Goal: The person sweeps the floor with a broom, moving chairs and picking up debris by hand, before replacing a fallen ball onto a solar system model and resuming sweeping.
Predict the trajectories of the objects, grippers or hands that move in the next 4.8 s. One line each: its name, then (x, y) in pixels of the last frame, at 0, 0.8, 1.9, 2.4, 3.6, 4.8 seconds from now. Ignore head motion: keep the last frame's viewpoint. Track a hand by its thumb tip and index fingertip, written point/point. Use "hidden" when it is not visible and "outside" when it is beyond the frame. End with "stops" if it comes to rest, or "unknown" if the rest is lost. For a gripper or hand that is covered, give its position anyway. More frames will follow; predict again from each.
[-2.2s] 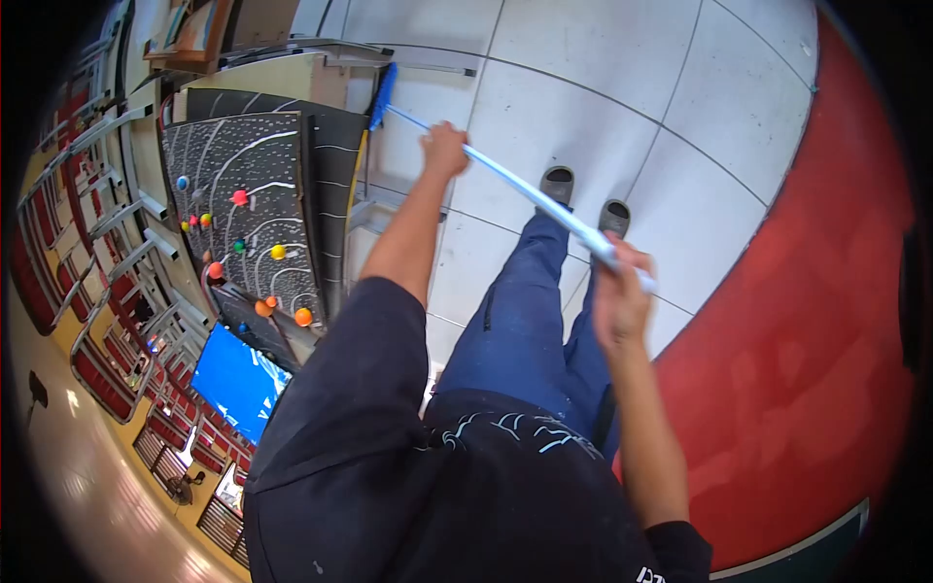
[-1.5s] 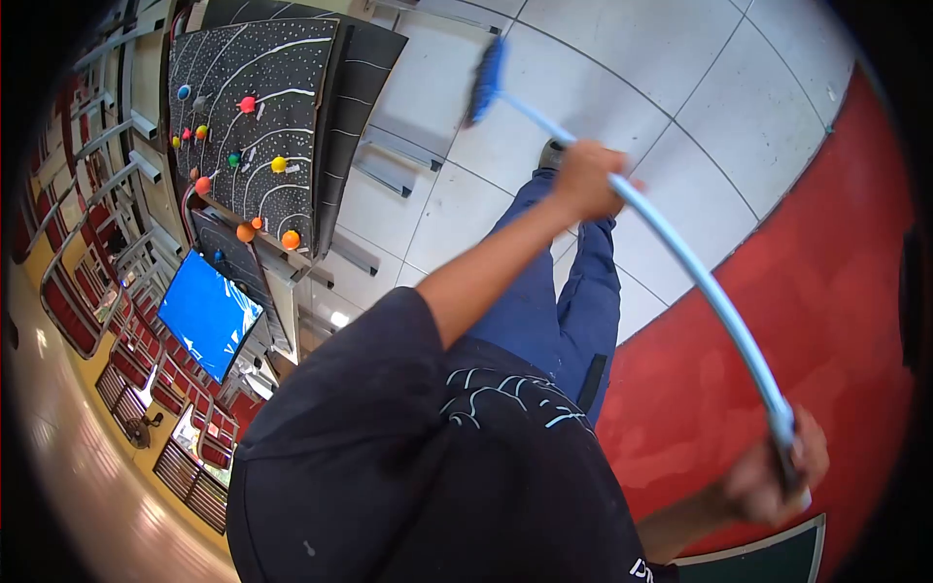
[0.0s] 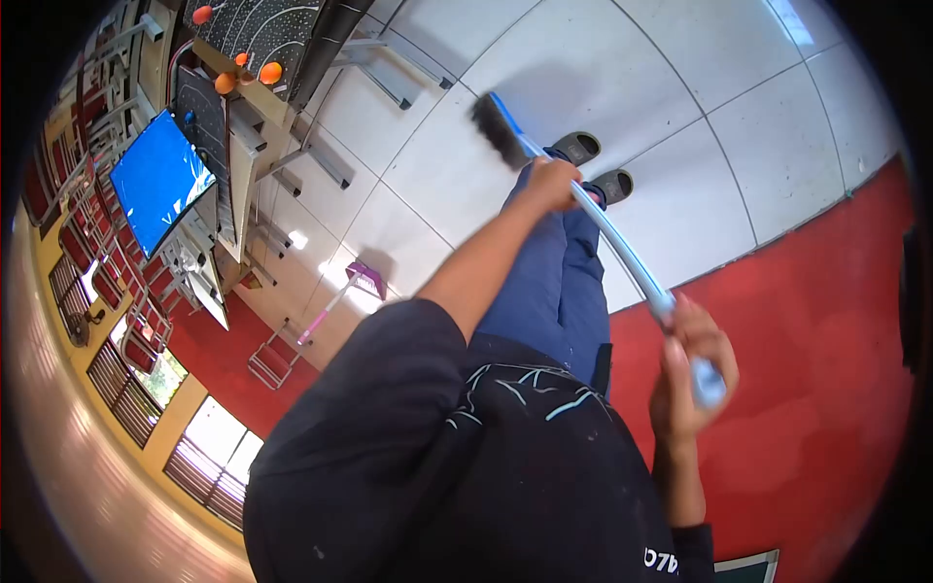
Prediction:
blue broom with black bristles: (583, 198) (412, 214) (830, 214) (688, 64) hidden hidden
left hand: (590, 195)/(572, 190) (413, 209)/(403, 198) (802, 191)/(791, 180) (619, 94)/(601, 85) unknown
right hand: (675, 341)/(687, 351) (435, 240)/(439, 241) (869, 376)/(864, 403) (849, 94)/(848, 105) unknown

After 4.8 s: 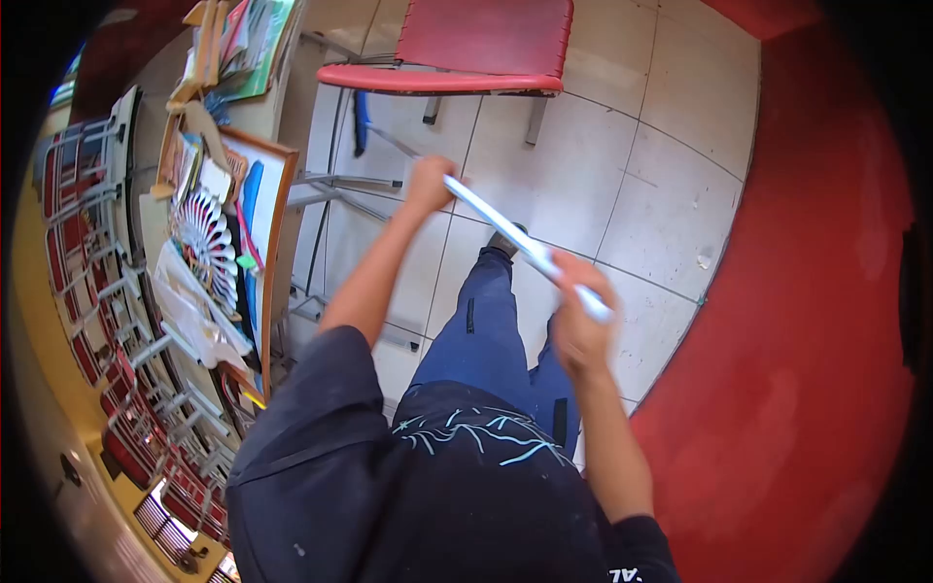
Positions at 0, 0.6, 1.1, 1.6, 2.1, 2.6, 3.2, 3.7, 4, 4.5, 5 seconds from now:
blue broom with black bristles: (458, 189) (564, 229) (521, 189) (504, 266) (682, 332) outside (543, 530) (583, 498) (618, 532) (515, 461) (639, 457)
left hand: (467, 182)/(448, 184) (595, 246)/(571, 244) (519, 206)/(523, 201) (515, 269)/(509, 271) (673, 331)/(666, 312) outside/(652, 581) (588, 563)/(585, 555) (611, 540)/(609, 534) outside (547, 486)/(548, 482) (577, 538)/(595, 536)
right hand: (557, 280)/(558, 279) (680, 361)/(670, 379) (600, 269)/(590, 271) (589, 357)/(591, 367) (654, 507)/(664, 517) (602, 533)/(635, 546) (524, 498)/(525, 500) (577, 463)/(581, 463) (629, 487)/(632, 486) (500, 437)/(496, 437) (659, 392)/(658, 385)

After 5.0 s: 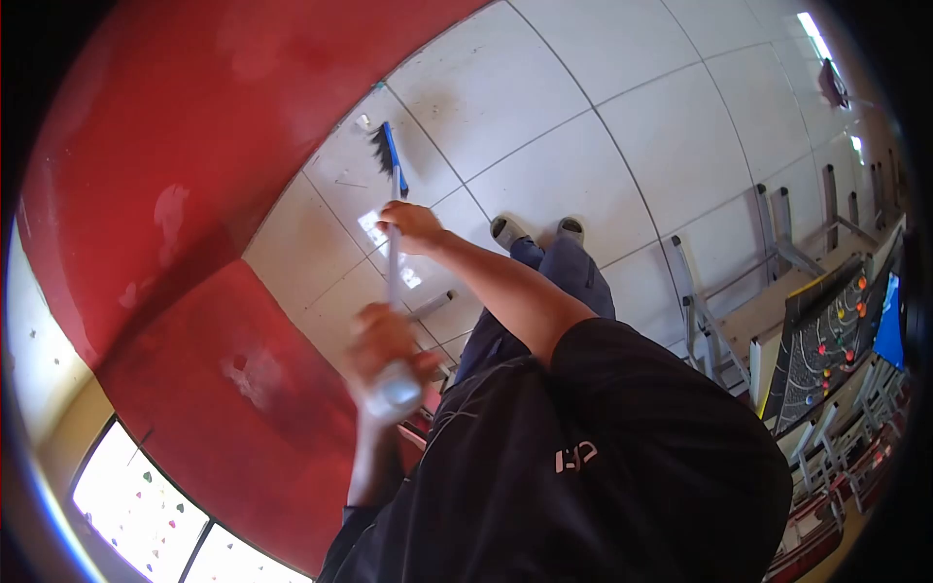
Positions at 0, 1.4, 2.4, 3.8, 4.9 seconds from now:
right hand: (383, 228)/(385, 226) (743, 15)/(732, 5) outside unknown

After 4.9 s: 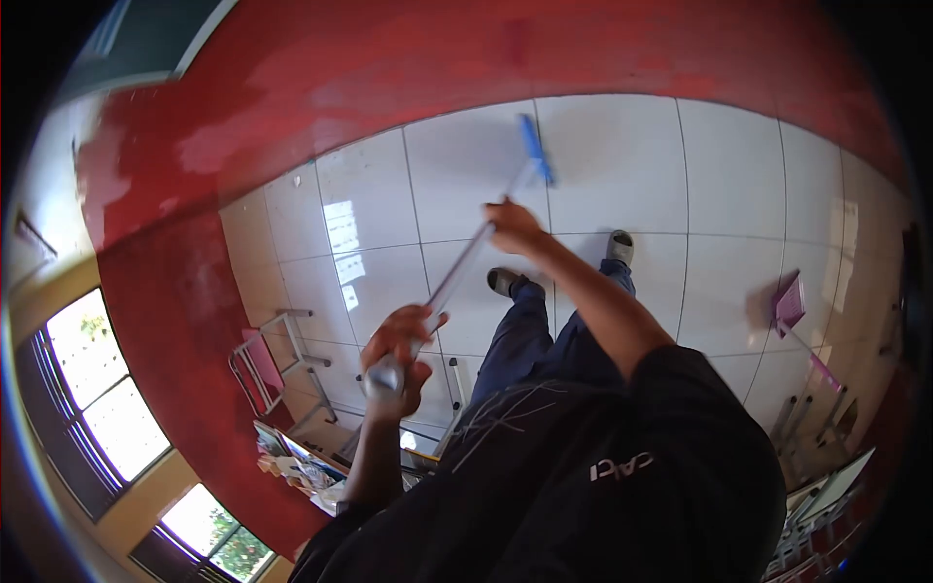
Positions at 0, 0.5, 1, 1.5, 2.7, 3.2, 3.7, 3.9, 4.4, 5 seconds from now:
blue broom with black bristles: (481, 238) (541, 196) (299, 210) (375, 210) (278, 219) (201, 248) (220, 247) (206, 266) (210, 290) (203, 300)
left hand: (429, 359)/(416, 353) (480, 233)/(467, 220) (263, 250)/(257, 260) (290, 229)/(294, 232) (225, 243)/(226, 246) (178, 271)/(177, 276) (186, 268)/(184, 273) (181, 285)/(177, 290) (181, 315)/(183, 319) (190, 322)/(185, 325)
right hand: (496, 231)/(491, 222) (581, 191)/(589, 188) (332, 219)/(333, 213) (439, 206)/(445, 199) (330, 204)/(330, 201) (226, 249)/(225, 245) (256, 238)/(255, 232) (233, 263)/(231, 259) (242, 278)/(241, 272) (224, 297)/(224, 296)

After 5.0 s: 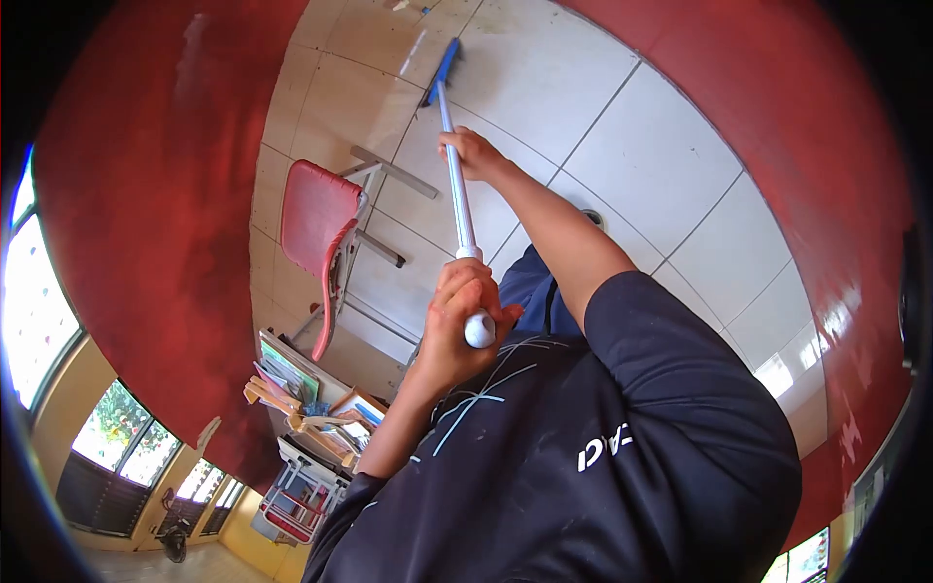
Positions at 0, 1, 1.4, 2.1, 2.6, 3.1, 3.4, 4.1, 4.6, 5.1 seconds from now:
blue broom with black bristles: (453, 163) (387, 3) outside (246, 62) (237, 8) outside outside outside (194, 17) (283, 8)
left hand: (517, 308)/(491, 311) (327, 14)/(303, 24) (155, 16)/(149, 41) (187, 87)/(174, 100) (116, 81)/(127, 79) outside outside outside (95, 90)/(104, 94) (209, 27)/(219, 27)
right hand: (446, 156)/(448, 154) (415, 34)/(417, 25) (345, 29)/(352, 21) (280, 84)/(282, 77) (300, 25)/(304, 11) (580, 50)/(588, 39) outside (430, 10)/outside (254, 23)/(253, 14) (343, 6)/(346, 3)

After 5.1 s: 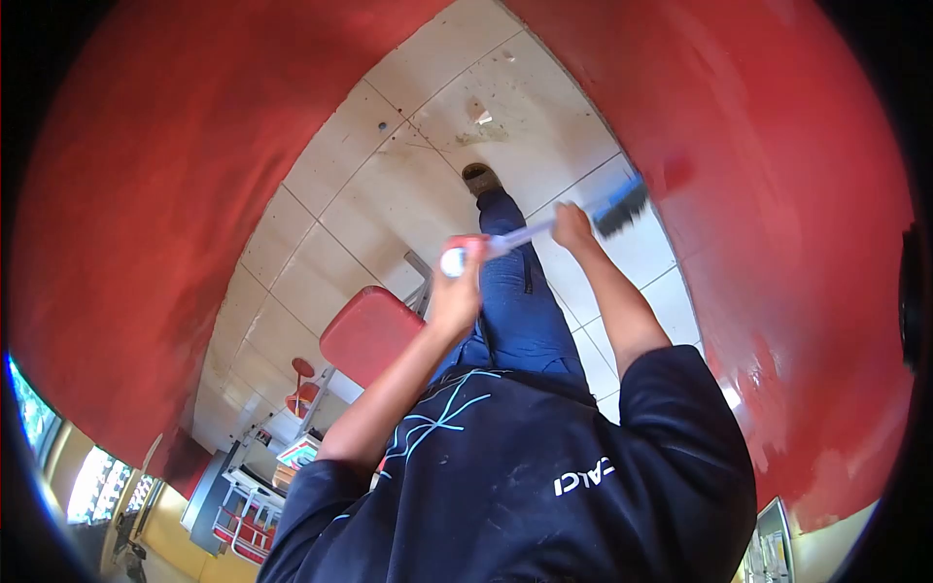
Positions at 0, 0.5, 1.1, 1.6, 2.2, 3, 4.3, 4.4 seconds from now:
blue broom with black bristles: (536, 229) (307, 161) (306, 100) (302, 111) (332, 96) (429, 63) (291, 149) (268, 154)
left hand: (477, 242)/(486, 247) (154, 319)/(182, 315) (195, 220)/(176, 208) (233, 194)/(203, 198) (222, 196)/(190, 199) (390, 104)/(368, 124) (247, 203)/(226, 220) (178, 229)/(170, 258)
right hand: (559, 225)/(558, 215) (361, 168)/(356, 163) (373, 112)/(365, 109) (362, 116)/(356, 120) (385, 120)/(379, 119) (450, 82)/(444, 80) (334, 162)/(329, 161) (324, 169)/(321, 164)

